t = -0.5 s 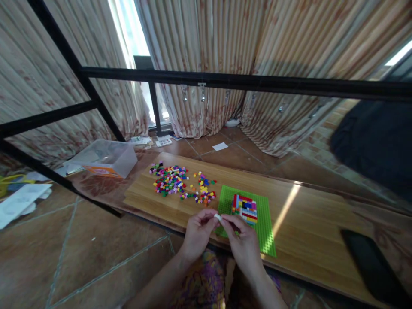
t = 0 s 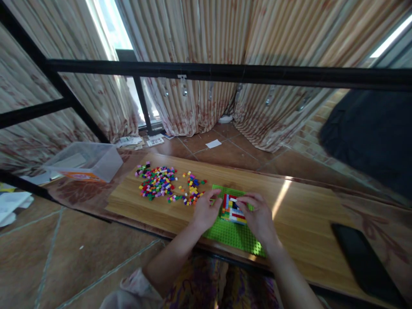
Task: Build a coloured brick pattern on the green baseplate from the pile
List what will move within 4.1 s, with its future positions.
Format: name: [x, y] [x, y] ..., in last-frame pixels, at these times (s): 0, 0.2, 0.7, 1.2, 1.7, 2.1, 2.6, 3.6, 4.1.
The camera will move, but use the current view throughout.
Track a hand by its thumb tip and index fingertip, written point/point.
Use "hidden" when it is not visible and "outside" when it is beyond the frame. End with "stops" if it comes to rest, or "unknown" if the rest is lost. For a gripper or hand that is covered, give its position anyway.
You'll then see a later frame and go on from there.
small pale brick: hidden hidden hidden hidden hidden hidden [196, 200] [249, 206] [239, 200]
left hand: [220, 200]/[223, 192] [224, 196]/[229, 191] [229, 197]/[233, 196] [228, 196]/[233, 197] [181, 209]/[184, 205] [174, 203]/[179, 202] [176, 205]/[180, 206] [175, 204]/[178, 203] [175, 204]/[178, 203]
right hand: [239, 200]/[236, 201] [237, 199]/[235, 200] [234, 198]/[235, 200] [233, 199]/[236, 197] [244, 217]/[243, 213] [204, 220]/[199, 216] [198, 200]/[195, 200] [249, 205]/[251, 204] [239, 200]/[238, 201]

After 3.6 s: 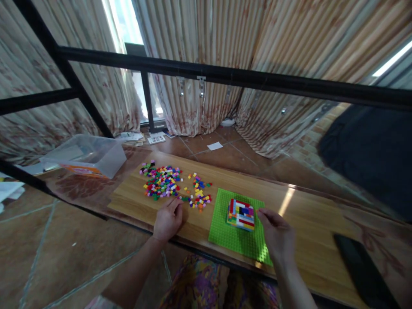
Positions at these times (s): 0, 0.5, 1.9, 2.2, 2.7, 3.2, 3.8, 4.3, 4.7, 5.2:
small pale brick: [257, 212] [246, 206] [245, 205] hidden hidden hidden hidden hidden hidden hidden
small yellow brick: hidden hidden hidden hidden hidden [202, 217] [248, 207] stops
right hand: [257, 211]/[258, 211] [247, 205]/[244, 206] [246, 203]/[245, 204] [259, 210]/[256, 209] [202, 216]/[199, 213] [206, 218]/[201, 218] [250, 207]/[248, 207] stops

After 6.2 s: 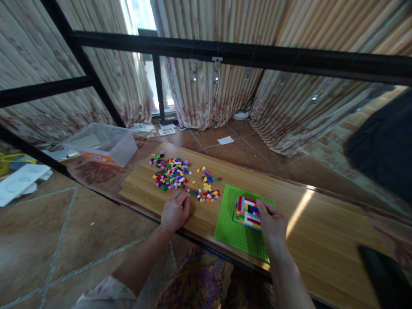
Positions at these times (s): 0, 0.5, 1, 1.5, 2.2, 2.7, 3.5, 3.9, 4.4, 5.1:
yellow brick: hidden hidden hidden hidden [219, 207] [246, 234] [260, 206] stops
left hand: [187, 198]/[191, 198] [187, 199]/[192, 198] [187, 200]/[192, 201] [187, 201]/[192, 202] [195, 203]/[198, 198] [246, 232]/[248, 233] [221, 215]/[226, 216] [222, 216]/[227, 218] stops
right hand: [257, 200]/[255, 202] [258, 201]/[256, 202] [206, 190]/[208, 187] [204, 191]/[204, 185] [225, 207]/[225, 201] [250, 240]/[245, 232] [260, 211]/[258, 207] [268, 203]/[264, 201] [260, 202]/[256, 201] [258, 201]/[253, 202]

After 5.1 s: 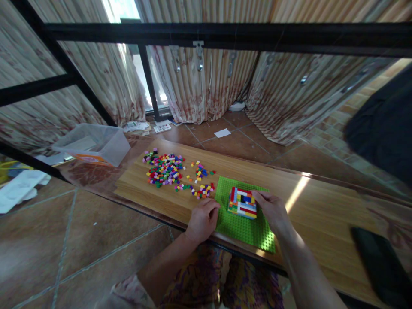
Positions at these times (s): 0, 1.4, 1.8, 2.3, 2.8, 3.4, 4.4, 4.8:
orange brick: hidden hidden hidden [240, 205] [257, 221] [257, 197] stops
left hand: [216, 209]/[222, 212] [201, 196]/[206, 195] [203, 195]/[207, 195] [241, 205]/[238, 207] [260, 220]/[260, 225] [238, 205]/[238, 210] [235, 208]/[239, 196] [236, 210]/[239, 197]
right hand: [251, 191]/[247, 193] [260, 199]/[255, 199] [269, 196]/[263, 196] [244, 211]/[240, 200] [256, 227]/[252, 216] [258, 197]/[255, 195] [255, 193]/[252, 194] [255, 193]/[252, 194]

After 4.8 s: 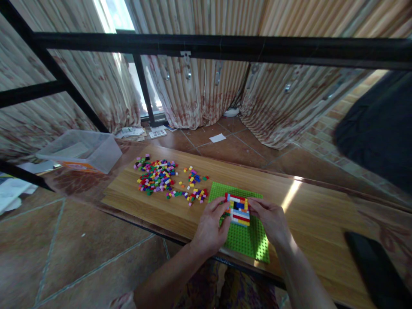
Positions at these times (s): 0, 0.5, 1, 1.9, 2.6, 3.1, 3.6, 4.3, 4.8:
left hand: [229, 218]/[233, 203] [211, 213]/[215, 200] [178, 198]/[185, 198] [178, 195]/[182, 195] stops
right hand: [248, 199]/[246, 200] [255, 202]/[251, 200] [223, 228]/[220, 222] [204, 202]/[201, 198] [258, 219]/[256, 217] [251, 208]/[249, 203] [255, 206]/[255, 200] [250, 201]/[249, 197] [253, 203]/[250, 199]

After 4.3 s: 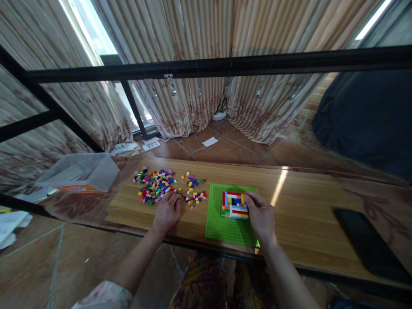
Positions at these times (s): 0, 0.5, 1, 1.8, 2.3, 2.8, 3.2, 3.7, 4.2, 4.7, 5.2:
small pink brick: hidden hidden hidden hidden hidden [208, 223] [248, 211] [246, 204] [247, 202] stops
right hand: [246, 196]/[245, 192] [249, 197]/[246, 194] [219, 203]/[215, 200] [196, 214]/[191, 212] [193, 210]/[190, 213] [210, 226]/[206, 226] [249, 212]/[248, 212] [247, 203]/[245, 203] [249, 203]/[248, 200] [246, 199]/[247, 196] [243, 198]/[245, 196]

